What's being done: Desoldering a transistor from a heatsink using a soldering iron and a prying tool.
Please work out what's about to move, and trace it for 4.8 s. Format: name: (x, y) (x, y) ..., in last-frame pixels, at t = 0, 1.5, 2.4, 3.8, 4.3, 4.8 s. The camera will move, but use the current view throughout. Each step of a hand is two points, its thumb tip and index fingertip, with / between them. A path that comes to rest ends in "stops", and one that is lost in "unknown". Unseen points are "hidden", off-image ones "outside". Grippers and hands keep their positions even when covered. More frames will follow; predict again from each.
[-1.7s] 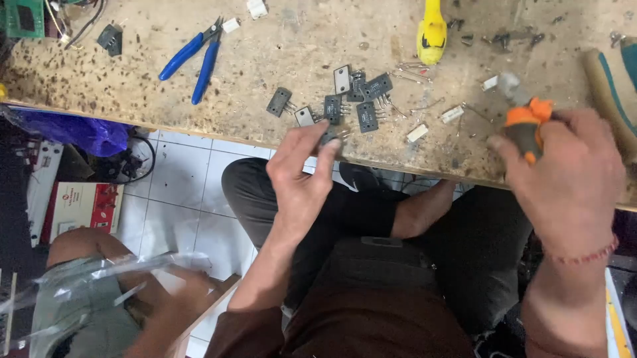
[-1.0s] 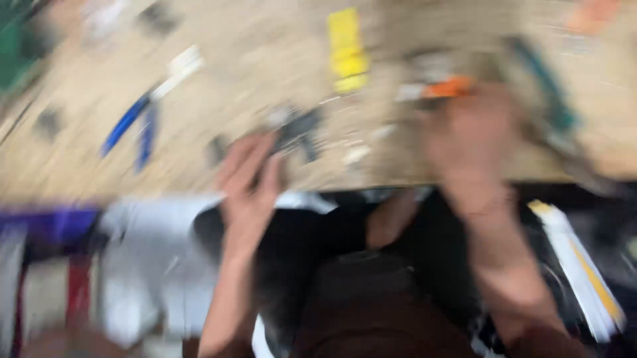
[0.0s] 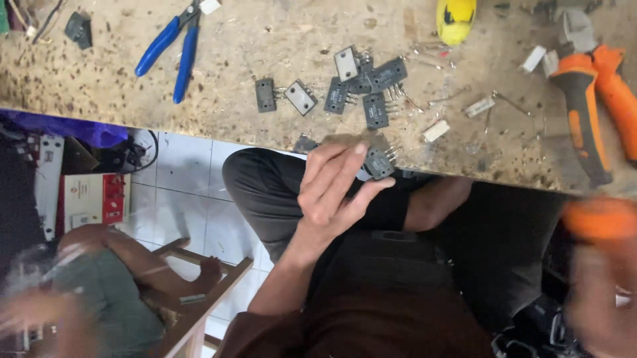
orange-handled soldering iron: (602, 219) (477, 222) (473, 226) (481, 228) (487, 226) (496, 222)
left hand: (393, 176)/(362, 149) (395, 174)/(363, 148) (396, 173)/(361, 148) (393, 170)/(373, 160) (394, 170)/(378, 164) (398, 182)/(381, 163)
right hand: (586, 251)/(586, 209) (493, 233)/(497, 218) (491, 235)/(489, 229) (494, 242)/(499, 234) (502, 244)/(507, 226) (507, 240)/(516, 219)

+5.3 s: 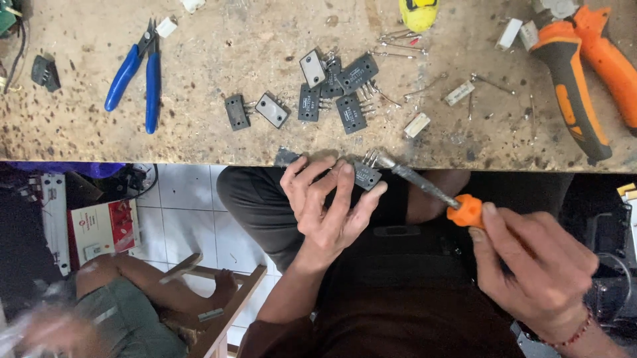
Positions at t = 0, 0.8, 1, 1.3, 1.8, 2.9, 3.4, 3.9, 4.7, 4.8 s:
black power transistor: (364, 176) (362, 168) (366, 163) (352, 159) (360, 178) (362, 178) (358, 174) (359, 179) (362, 180) (364, 182)
orange-handled soldering iron: (465, 211) (453, 211) (453, 210) (468, 208) (457, 220) (463, 221) (466, 221) (466, 225) (477, 229) (473, 229)
left hand: (385, 184)/(351, 171) (376, 175)/(354, 169) (381, 176)/(355, 162) (349, 165)/(346, 160) (357, 178)/(361, 186) (359, 178)/(362, 185) (353, 174)/(362, 184) (358, 180)/(358, 187) (363, 187)/(355, 177) (364, 188)/(355, 178)
right hand: (479, 217)/(483, 209) (467, 216)/(470, 211) (467, 218)/(470, 208) (482, 219)/(489, 206) (472, 230)/(474, 219) (476, 229)/(482, 226) (476, 232)/(486, 229) (475, 240)/(485, 229) (491, 243)/(498, 232) (488, 241)/(495, 230)

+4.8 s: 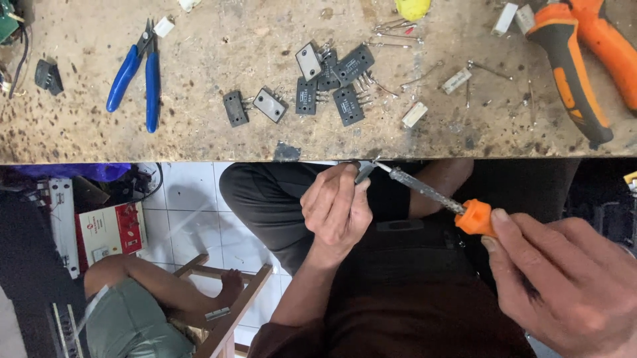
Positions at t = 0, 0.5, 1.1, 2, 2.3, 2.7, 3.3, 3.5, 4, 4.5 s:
black power transistor: (363, 172) (367, 178) (369, 173) (370, 172) (366, 178) (347, 182) (362, 165) stops
orange-handled soldering iron: (475, 217) (492, 207) (481, 216) (483, 212) (494, 202) (531, 228) (487, 207) (465, 206) (482, 211) (481, 212)
left hand: (364, 178)/(354, 169) (364, 172)/(361, 173) (366, 172)/(372, 177) (364, 176)/(373, 177) (364, 178)/(368, 183) (327, 182)/(345, 181) (371, 178)/(359, 169) (371, 179)/(364, 174) (372, 182)/(359, 198) (366, 177)/(359, 194)
right hand: (490, 228)/(497, 217) (512, 220)/(515, 206) (495, 228)/(502, 214) (498, 222)/(505, 210) (513, 216)/(518, 205) (549, 261)/(553, 219) (505, 225)/(509, 203) (482, 220)/(483, 203) (495, 233)/(500, 235) (501, 230)/(503, 205)

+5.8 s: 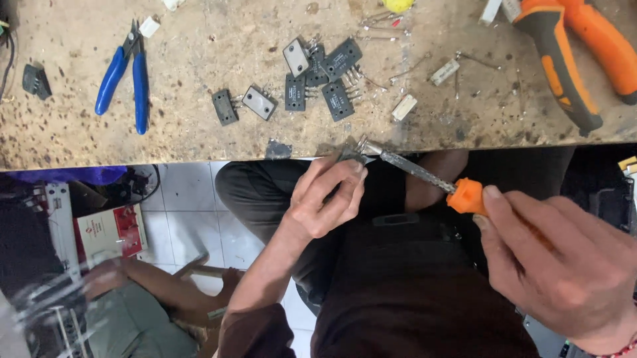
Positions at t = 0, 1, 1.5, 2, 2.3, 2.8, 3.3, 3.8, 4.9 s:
orange-handled soldering iron: (466, 196) (470, 199) (473, 202) (480, 197) (471, 204) (487, 188) (476, 194) (473, 196) (461, 195)
left hand: (363, 167)/(352, 181) (360, 173)/(346, 194) (358, 173)/(353, 187) (361, 178)/(353, 193) (362, 176)/(349, 194) (365, 173)/(358, 167) (356, 172)/(361, 170) (362, 169)/(358, 178) (346, 165)/(340, 166)
right hand: (483, 210)/(488, 196) (486, 210)/(492, 191) (490, 213)/(497, 197) (502, 215)/(504, 197) (489, 220)/(496, 202) (508, 207)/(514, 184) (496, 208)/(498, 190) (493, 211)/(495, 191) (475, 205)/(481, 192)

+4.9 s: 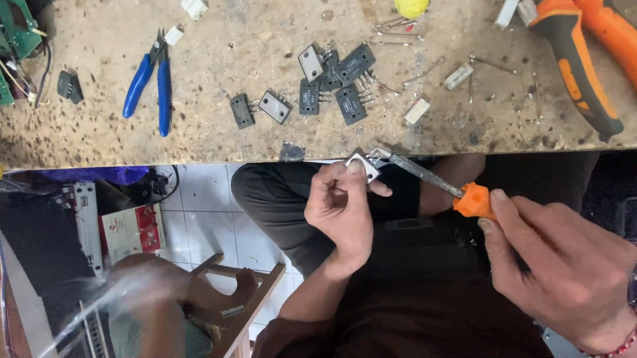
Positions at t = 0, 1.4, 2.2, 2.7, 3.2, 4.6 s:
orange-handled soldering iron: (473, 200) (471, 203) (475, 206) (508, 183) (472, 200) (484, 201)
right hand: (488, 210)/(493, 197) (487, 218)/(495, 210) (494, 217)/(498, 207) (526, 208)/(519, 174) (490, 216)/(491, 199) (500, 213)/(507, 200)

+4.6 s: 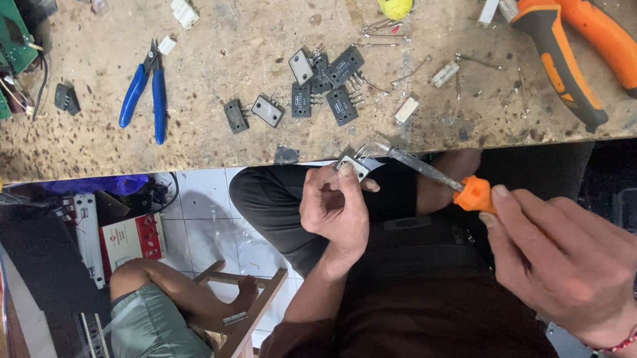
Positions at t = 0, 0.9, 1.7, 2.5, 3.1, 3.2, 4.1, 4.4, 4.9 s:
left hand: (345, 168)/(341, 175) (359, 168)/(364, 173) (356, 167)/(358, 174) (356, 168)/(356, 173) (357, 175)/(356, 182) (358, 174)/(352, 195) (356, 179)/(345, 197) (355, 171)/(353, 175) (347, 171)/(344, 171)
right hand: (490, 206)/(496, 192) (494, 199)/(499, 185) (485, 199)/(490, 186) (486, 213)/(491, 197) (486, 210)/(488, 196) (483, 215)/(489, 198) (488, 210)/(491, 191) (504, 207)/(509, 184) (487, 206)/(492, 193)

